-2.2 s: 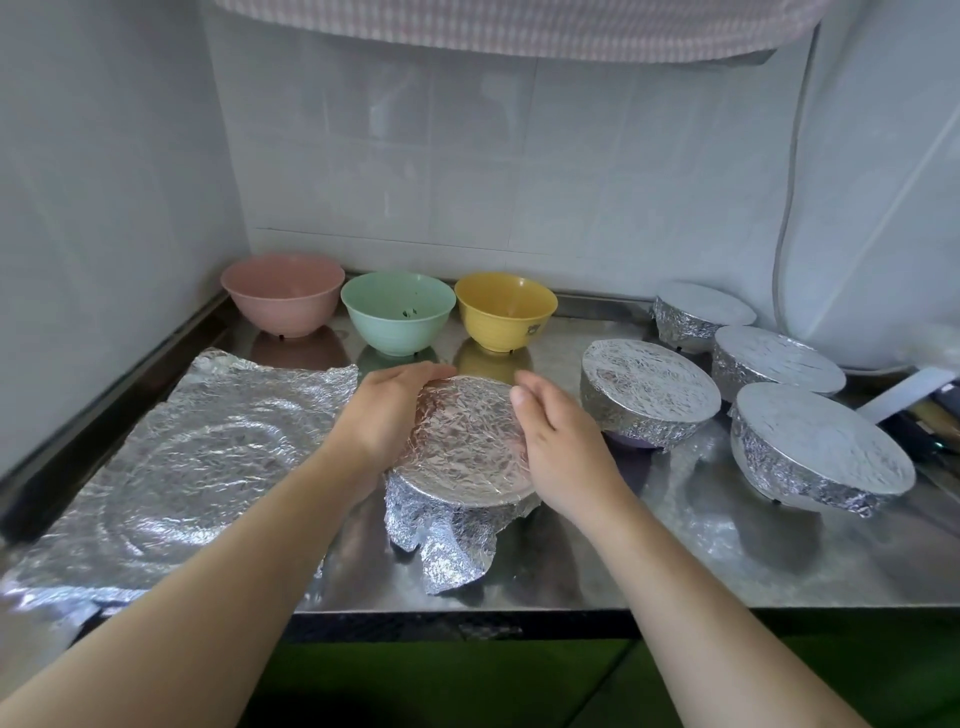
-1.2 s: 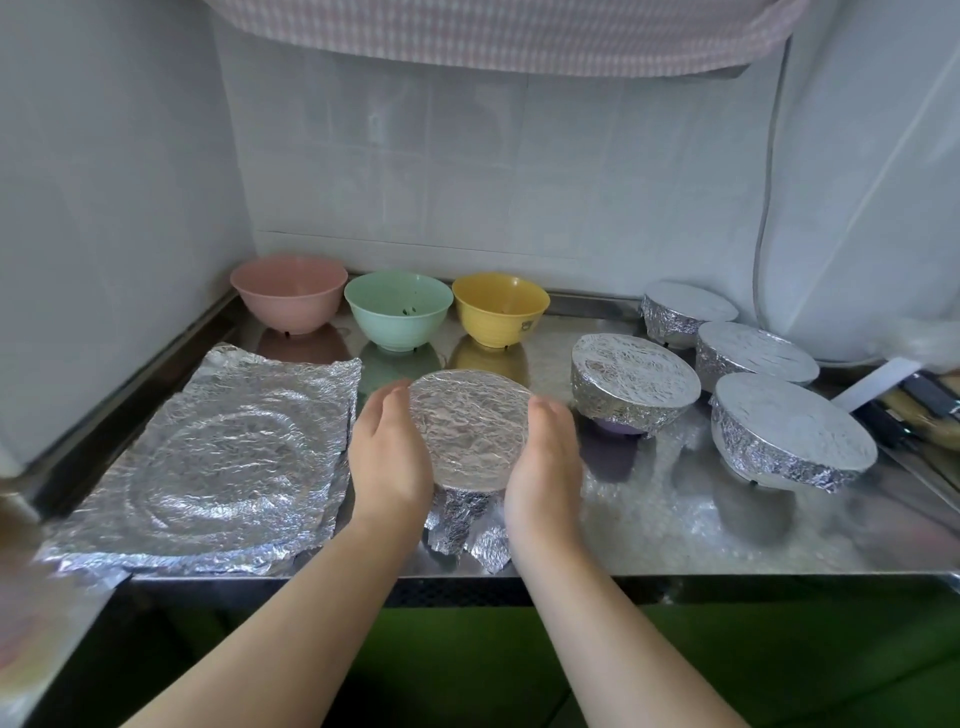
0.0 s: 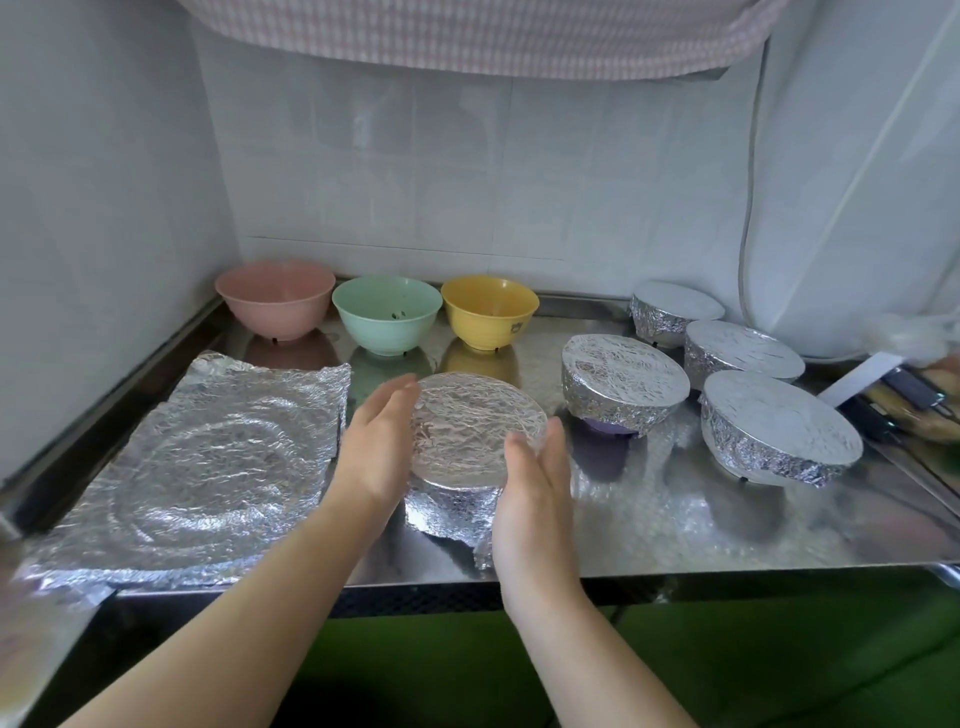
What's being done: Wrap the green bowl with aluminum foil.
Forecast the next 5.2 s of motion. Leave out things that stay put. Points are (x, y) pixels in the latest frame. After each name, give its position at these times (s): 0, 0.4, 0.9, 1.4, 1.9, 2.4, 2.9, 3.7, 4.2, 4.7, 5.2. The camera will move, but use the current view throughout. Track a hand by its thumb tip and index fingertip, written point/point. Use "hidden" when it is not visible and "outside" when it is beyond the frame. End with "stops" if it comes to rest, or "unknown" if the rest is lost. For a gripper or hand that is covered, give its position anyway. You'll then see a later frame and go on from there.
left hand: (407, 385)/(419, 371) (412, 364)/(425, 369) (418, 370)/(430, 372) (421, 373)/(415, 360) (416, 377)/(413, 360) (419, 380)/(416, 364) (425, 378)/(417, 360) (427, 389)/(418, 403) (433, 359)/(446, 363) (404, 371)/(408, 397) (416, 372)/(429, 365)
right hand: (517, 428)/(553, 401) (514, 460)/(527, 412) (502, 497)/(504, 491) (506, 498)/(519, 498) (511, 489)/(514, 501) (498, 499)/(512, 500) (552, 422)/(540, 406) (538, 402)/(509, 393) (546, 398)/(541, 378) (541, 388)/(521, 375) (540, 392)/(525, 378)

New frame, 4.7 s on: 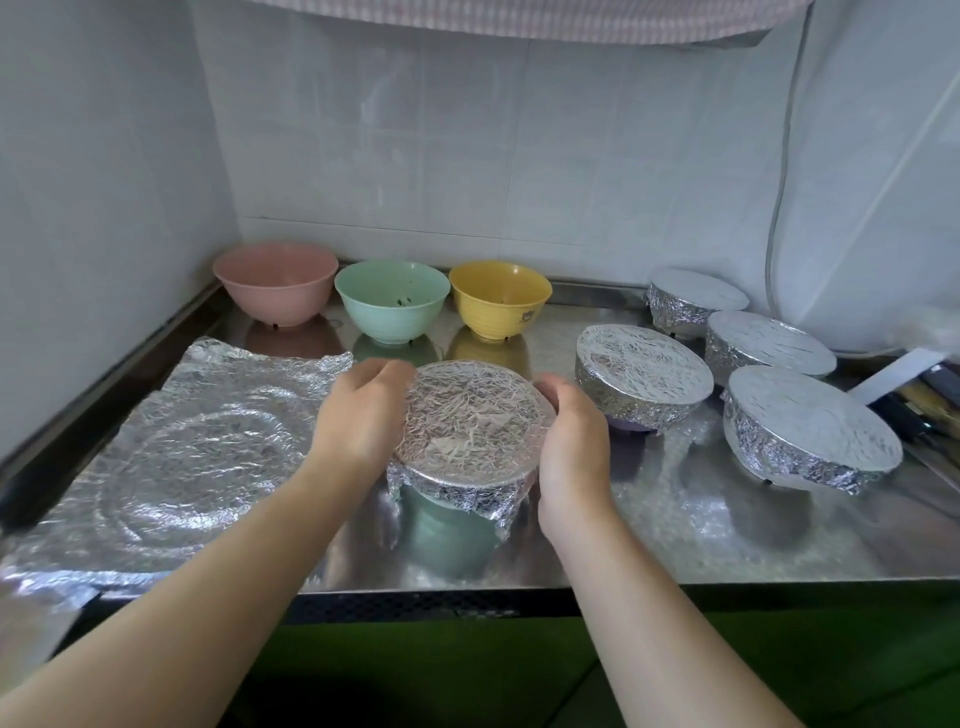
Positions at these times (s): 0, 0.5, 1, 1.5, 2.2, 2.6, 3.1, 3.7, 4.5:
foil-covered green bowl: (468, 438) (475, 435) (478, 434) (476, 433) (473, 429) (472, 429) (474, 428) (481, 440) (490, 442)
left hand: (408, 363)/(412, 390) (421, 364)/(435, 356) (407, 381)/(420, 356) (386, 416)/(395, 378) (516, 453)/(398, 373) (518, 508)/(394, 368) (522, 434)/(390, 359) (447, 395)/(394, 363) (410, 395)/(439, 377)
right hand: (556, 383)/(534, 368) (555, 387)/(538, 371) (556, 419)/(521, 404) (565, 410)/(526, 385) (557, 403)/(541, 389) (551, 403)/(526, 398) (470, 322)/(465, 357) (525, 336)/(504, 372) (554, 362)/(522, 383)

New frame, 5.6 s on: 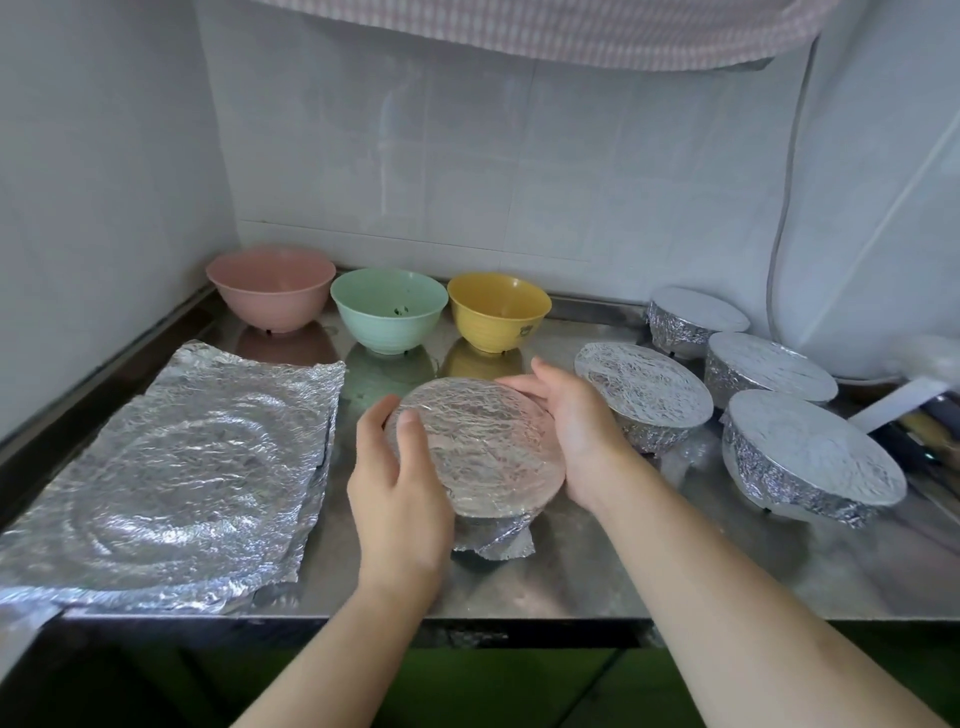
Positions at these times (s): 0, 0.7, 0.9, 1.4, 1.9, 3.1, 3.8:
left hand: (400, 411)/(394, 386) (365, 406)/(400, 379) (378, 426)/(387, 393) (374, 423)/(408, 393) (396, 418)/(412, 397) (502, 533)/(405, 384) (434, 408)/(408, 376)
right hand: (539, 362)/(495, 386) (541, 378)/(518, 398) (543, 373)/(510, 375) (565, 403)/(526, 392) (560, 398)/(517, 399) (570, 402)/(542, 380) (530, 381)/(507, 369)

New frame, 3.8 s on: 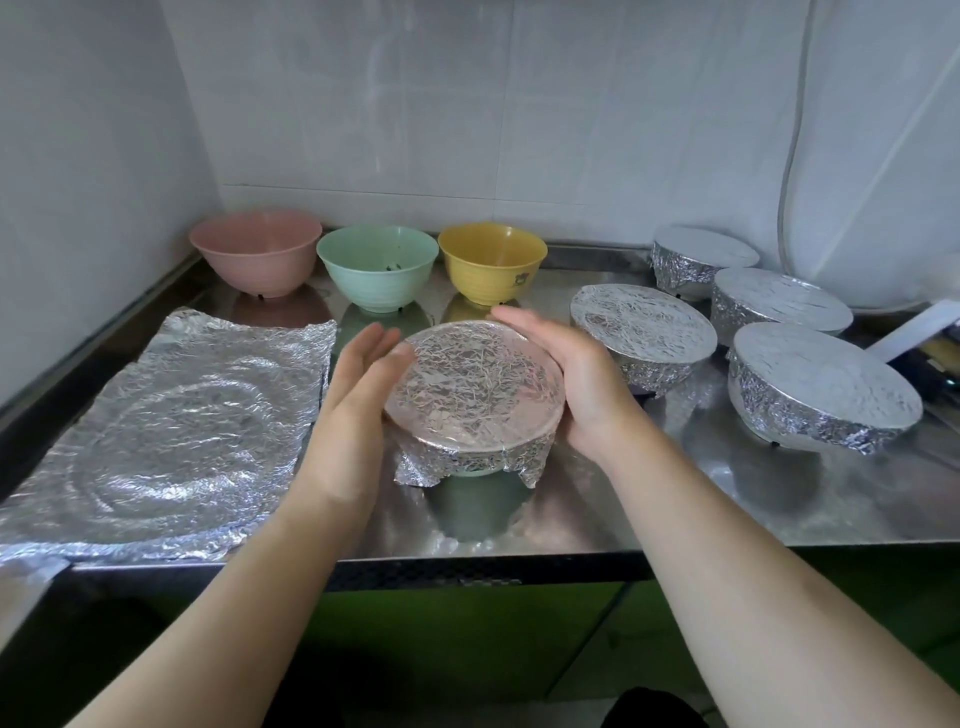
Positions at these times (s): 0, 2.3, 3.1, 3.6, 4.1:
left hand: (416, 349)/(393, 323) (381, 384)/(424, 377) (393, 354)/(411, 335) (410, 354)/(410, 342) (425, 337)/(455, 310)
right hand: (519, 320)/(496, 312) (558, 390)/(532, 369) (570, 364)/(538, 352) (573, 355)/(536, 359) (573, 355)/(563, 335)

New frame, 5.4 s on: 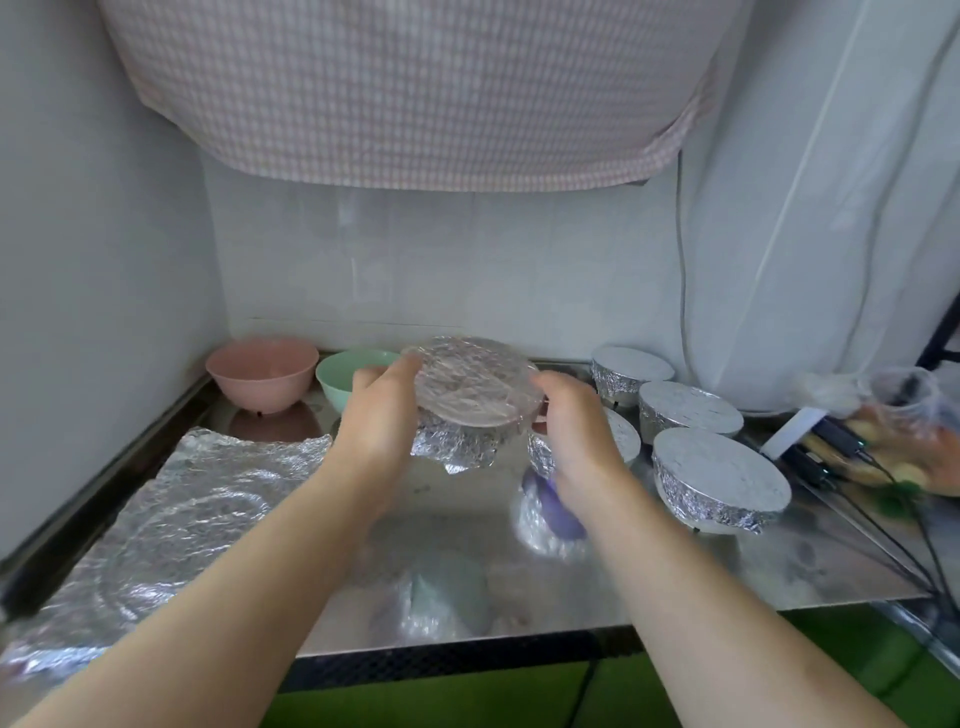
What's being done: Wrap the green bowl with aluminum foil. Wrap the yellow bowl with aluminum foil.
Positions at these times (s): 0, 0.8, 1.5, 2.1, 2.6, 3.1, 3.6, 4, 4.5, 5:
foil-covered green bowl: (471, 398) (570, 364) (567, 380) stops
yellow bowl: (461, 375) (461, 375) (461, 375) (465, 369) (466, 357) (437, 474) (434, 499) (389, 527) stops
aluminum foil sheet: (187, 539) (187, 539) (187, 539) (187, 539) (187, 539) (187, 539) (187, 539) (232, 523) (259, 512) (306, 494)
left hand: (415, 350)/(408, 368) (549, 319)/(541, 343) (540, 354)/(538, 377) (460, 373)/(456, 360) (470, 382)/(447, 378) (437, 531)/(402, 519) (387, 577)/(362, 494) (296, 582)/(286, 558) (227, 575)/(220, 587) (247, 504)/(250, 490)
right hand: (523, 374)/(512, 399) (609, 341)/(597, 349) (605, 360)/(601, 369) (512, 374)/(498, 371) (480, 390)/(503, 383) (441, 528)/(484, 516) (465, 580)/(531, 473) (495, 577)/(525, 483) (472, 527)/(484, 465) (302, 470)/(328, 491)

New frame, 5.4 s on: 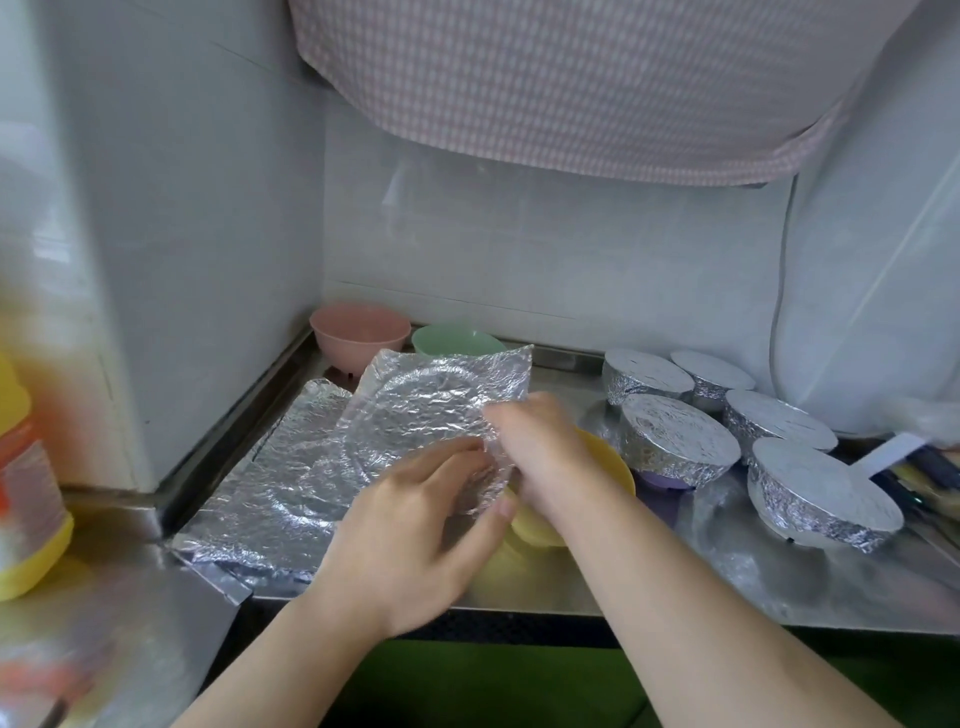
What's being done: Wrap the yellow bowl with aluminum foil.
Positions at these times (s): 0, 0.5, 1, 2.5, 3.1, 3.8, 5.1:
aluminum foil sheet: (425, 429) (533, 462) (516, 493) (500, 508) stops
left hand: (502, 494)/(493, 464) (488, 464)/(496, 432) (562, 449)/(535, 447) (553, 444)/(529, 416) (559, 456)/(531, 437) (567, 443)/(544, 419) (562, 447)/(546, 434)
right hand: (489, 417)/(491, 426) (636, 415)/(630, 435) (629, 436)/(633, 458) (563, 439)/(557, 435) (584, 465)/(577, 426) (565, 429)/(553, 414) (559, 419)/(545, 401)

